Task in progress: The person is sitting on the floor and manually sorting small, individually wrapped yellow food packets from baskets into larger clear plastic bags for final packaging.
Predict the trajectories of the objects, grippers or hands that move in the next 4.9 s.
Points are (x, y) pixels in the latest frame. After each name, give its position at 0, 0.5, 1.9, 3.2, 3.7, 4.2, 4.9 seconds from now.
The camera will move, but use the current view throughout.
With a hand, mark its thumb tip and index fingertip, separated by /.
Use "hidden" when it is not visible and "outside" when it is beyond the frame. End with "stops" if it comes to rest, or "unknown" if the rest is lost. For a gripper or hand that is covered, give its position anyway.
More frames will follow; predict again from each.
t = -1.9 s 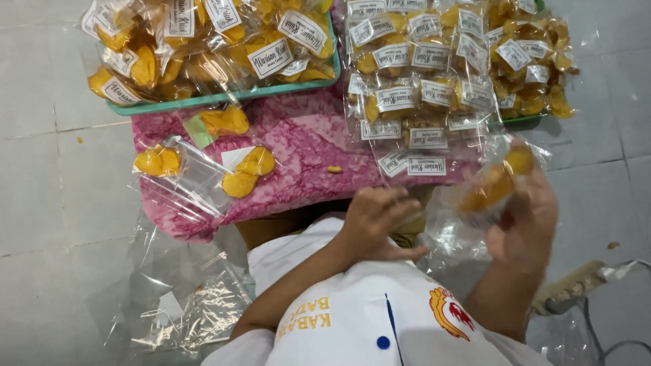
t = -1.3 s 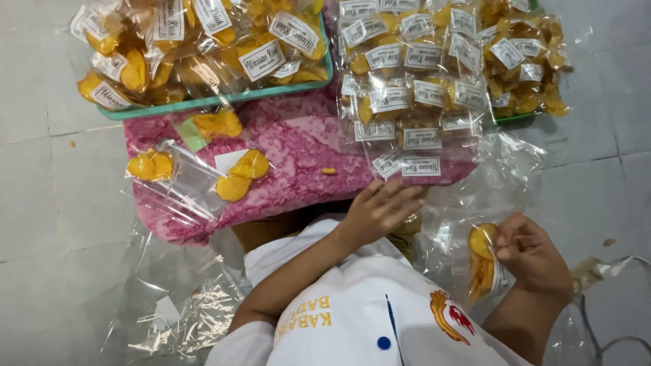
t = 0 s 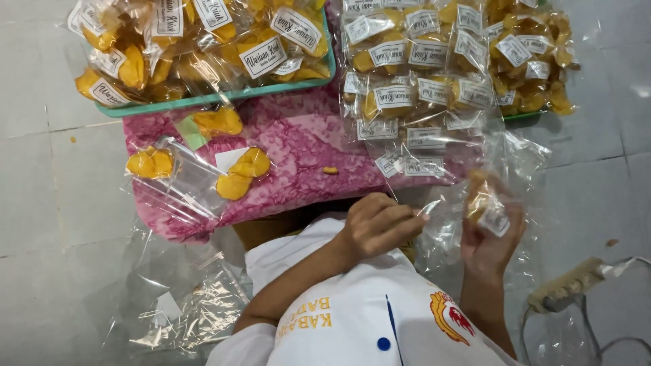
small labeled packet of yellow chips: (487, 206) (459, 175) (451, 181) (400, 145) (395, 145) (394, 143) (396, 149)
left hand: (423, 220)/(422, 220) (421, 234)/(422, 224) (447, 214)/(419, 158) (390, 163)/(365, 147) (392, 160)/(373, 147) (394, 163)/(375, 145) (397, 178)/(365, 148)
right hand: (502, 203)/(498, 186) (484, 177)/(485, 161) (464, 191)/(450, 188) (416, 145)/(412, 144) (408, 148)/(434, 136) (418, 156)/(415, 140) (523, 238)/(507, 227)

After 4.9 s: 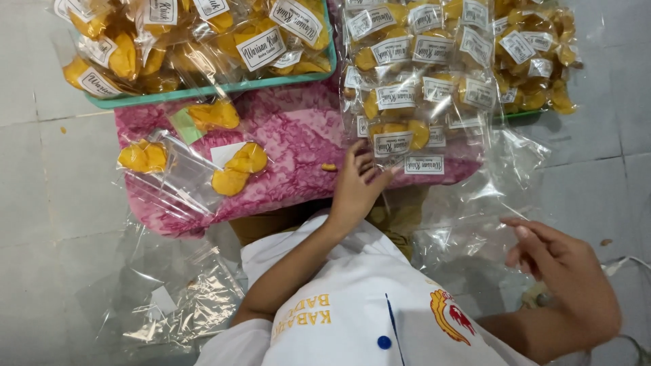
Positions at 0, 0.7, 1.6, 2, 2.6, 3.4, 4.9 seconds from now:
small labeled packet of yellow chips: (214, 115) (208, 115) (337, 195) (356, 192) (377, 200) (396, 187) (526, 267)
left hand: (395, 174)/(362, 142) (195, 119)/(163, 123) (356, 188)/(346, 203) (368, 200)/(351, 168) (374, 200)/(368, 186) (404, 212)/(384, 146) (417, 226)/(441, 226)
right hand: (518, 236)/(502, 225) (525, 244)/(507, 233) (344, 183)/(334, 168) (388, 180)/(369, 170) (391, 186)/(380, 173) (401, 226)/(407, 154) (534, 273)/(527, 270)

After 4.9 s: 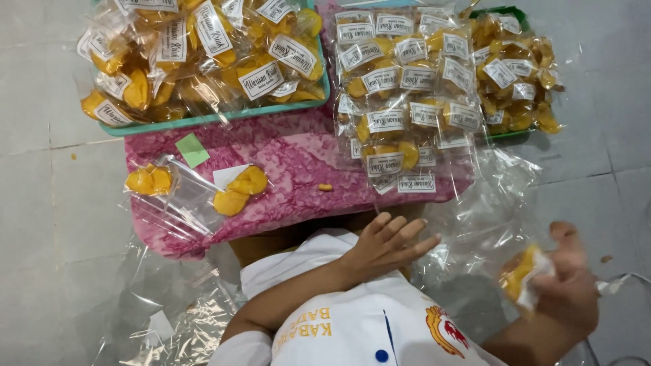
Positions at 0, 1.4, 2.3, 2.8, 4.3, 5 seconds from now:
small labeled packet of yellow chips: (526, 277) (437, 144) stops
left hand: (416, 236)/(439, 235) (439, 262)/(430, 231) (387, 175)/(377, 165) (388, 175)/(383, 170) (388, 191)/(383, 182) (248, 187)/(219, 165)
right hand: (535, 282)/(528, 279) (432, 161)/(460, 141) (422, 157)/(457, 150) (415, 163)/(444, 142) (413, 175)/(439, 154) (506, 283)/(493, 280)

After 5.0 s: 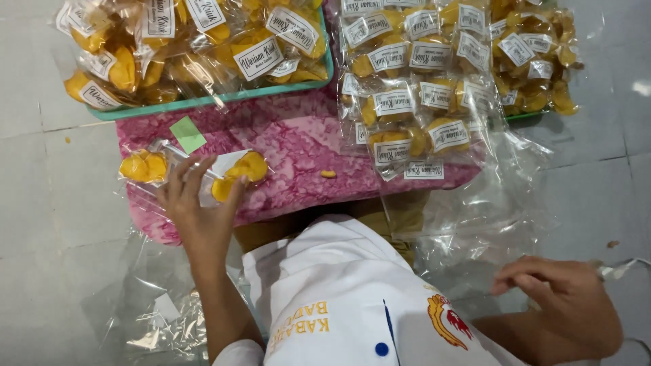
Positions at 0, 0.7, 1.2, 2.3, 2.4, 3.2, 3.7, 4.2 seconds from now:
small labeled packet of yellow chips: (240, 176) (240, 170) (358, 189) (389, 205) (390, 209) (390, 218) (389, 182) (407, 187)
left hand: (246, 181)/(215, 159) (247, 184)/(223, 161) (337, 197)/(353, 168) (386, 201)/(385, 185) (378, 197)/(384, 184) (391, 214)/(381, 191) (388, 214)/(370, 189) (388, 223)/(395, 230)
right hand: (515, 282)/(501, 278) (513, 262)/(504, 256) (379, 217)/(389, 167) (406, 190)/(409, 173) (410, 190)/(412, 179) (427, 211)/(414, 223) (464, 188)/(424, 184) (413, 195)/(408, 178)

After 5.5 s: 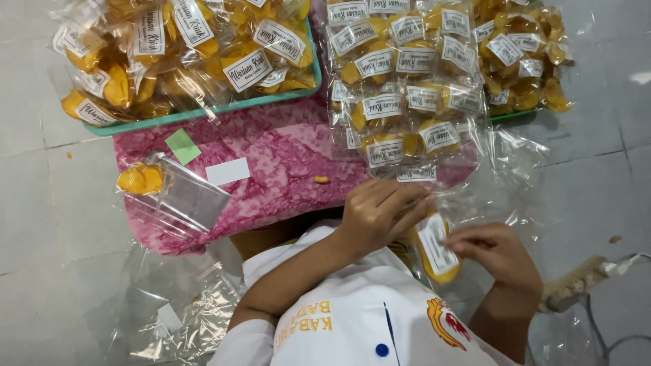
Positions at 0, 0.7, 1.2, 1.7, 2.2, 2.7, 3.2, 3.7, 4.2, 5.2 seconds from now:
small labeled packet of yellow chips: (435, 245) (479, 137) (466, 131) stops
left hand: (428, 202)/(423, 193) (424, 227)/(423, 223) (419, 235)/(415, 235) (416, 233)/(414, 236) (411, 235)/(411, 235) (378, 203)/(379, 193) (384, 188)/(367, 180) (365, 180)/(371, 170) (366, 168)/(372, 161) (370, 176)/(356, 154)
right hand: (454, 250)/(447, 241) (458, 169)/(473, 149) (470, 154)/(474, 137) (442, 153)/(461, 158) (449, 159)/(465, 141) (481, 239)/(473, 210) (502, 162)/(488, 161) (503, 162)/(497, 155) (507, 154)/(540, 105) (520, 149)/(509, 149)

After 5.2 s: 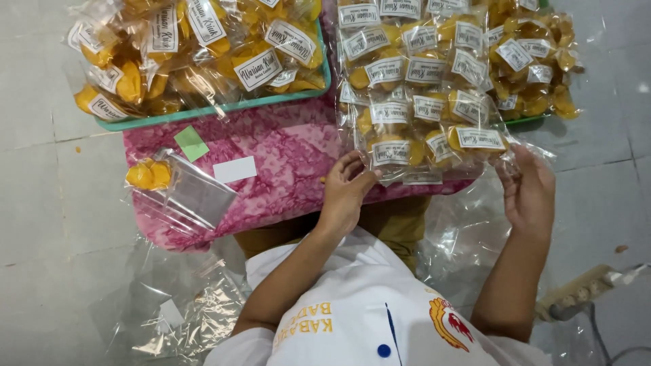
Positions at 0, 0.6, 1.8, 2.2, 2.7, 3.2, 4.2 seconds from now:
large clear plastic bag of packets: (422, 85) (416, 61) (413, 57) (414, 57) (411, 55) (415, 54) (424, 46)
left hand: (374, 174)/(360, 153) (371, 132)/(364, 121) (366, 115)/(354, 94) (362, 104)/(344, 89) (419, 120)/(416, 70) (424, 124)/(410, 70) (386, 235)/(383, 240)
right hand: (525, 151)/(515, 151) (499, 117)/(505, 101) (492, 105)/(497, 79) (489, 107)/(501, 82) (418, 87)/(434, 44) (542, 56)/(556, 21) (446, 197)/(468, 197)

